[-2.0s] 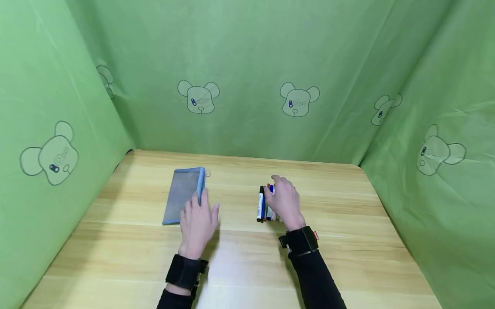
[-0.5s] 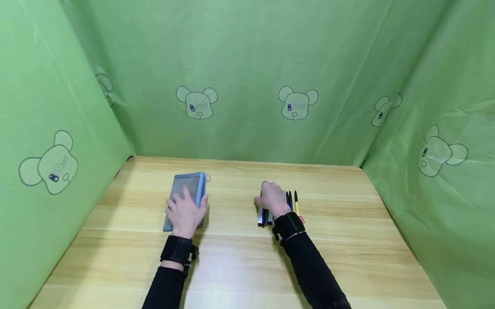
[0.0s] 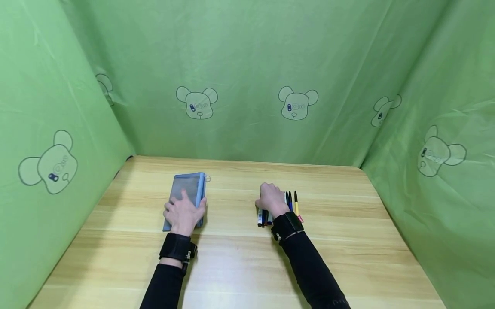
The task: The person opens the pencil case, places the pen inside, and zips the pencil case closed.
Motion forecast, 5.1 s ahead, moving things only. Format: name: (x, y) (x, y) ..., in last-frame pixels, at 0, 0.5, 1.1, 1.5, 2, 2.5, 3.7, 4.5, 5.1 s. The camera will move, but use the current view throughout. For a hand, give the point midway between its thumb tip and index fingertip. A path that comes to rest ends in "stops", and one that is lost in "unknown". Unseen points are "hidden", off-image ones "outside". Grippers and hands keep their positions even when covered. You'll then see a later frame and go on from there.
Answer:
white marker with black cap: (260, 211) (260, 210) (259, 209) (258, 207) (249, 200) (236, 196) (210, 199) (205, 199) (196, 200)
right hand: (263, 201) (263, 200) (260, 202) (260, 201) (254, 196) (241, 192) (213, 195) (207, 199) (204, 197)

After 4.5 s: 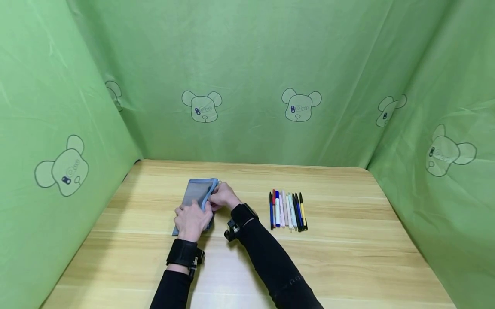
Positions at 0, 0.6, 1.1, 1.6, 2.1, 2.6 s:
white marker with black cap: (210, 201) (202, 202) (193, 201) stops
right hand: (212, 201) (210, 199) (209, 186) stops

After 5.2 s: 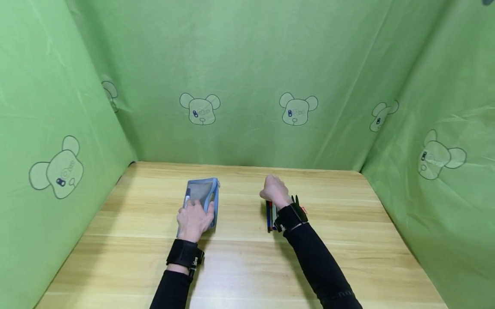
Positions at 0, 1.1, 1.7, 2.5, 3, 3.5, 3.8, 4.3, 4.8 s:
blue and black ballpoint pen: (268, 214) (265, 214) (264, 214) (262, 210) (253, 200) (239, 194) (231, 194) (223, 198) (216, 202)
right hand: (270, 193) (268, 201) (266, 203) (263, 200) (256, 192) (243, 190) (235, 191) (228, 194) (221, 198)

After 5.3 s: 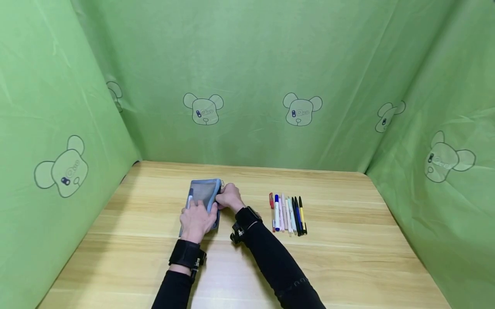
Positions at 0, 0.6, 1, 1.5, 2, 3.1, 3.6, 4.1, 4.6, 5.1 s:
blue and black ballpoint pen: (217, 203) (209, 202) (200, 200) (195, 200) stops
right hand: (223, 199) (221, 198) (215, 201) (206, 200) (206, 202) (207, 204) (210, 204) (214, 206) (214, 206) (227, 199)

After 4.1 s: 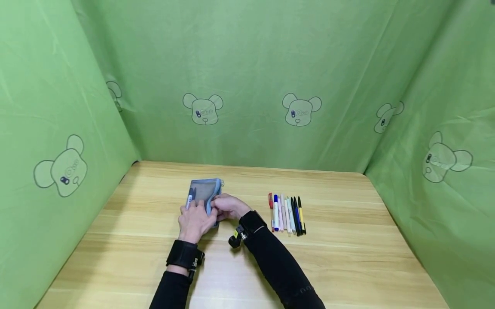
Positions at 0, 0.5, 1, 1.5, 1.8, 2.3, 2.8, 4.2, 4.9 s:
right hand: (213, 206) (214, 206) (226, 199) (241, 189) (253, 186) (270, 191) (271, 196) (271, 206) (270, 205)

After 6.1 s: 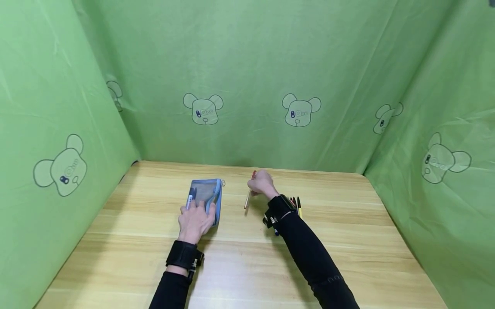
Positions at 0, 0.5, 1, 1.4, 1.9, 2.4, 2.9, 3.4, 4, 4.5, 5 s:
clear pen with red cap: (250, 190) (237, 191) (227, 197) (219, 199) (215, 200) (207, 200) (201, 200) (197, 201) stops
right hand: (257, 185) (245, 187) (235, 191) (227, 195) (221, 198) (217, 199) (215, 200) (209, 200) (207, 202) (210, 202) (214, 201)

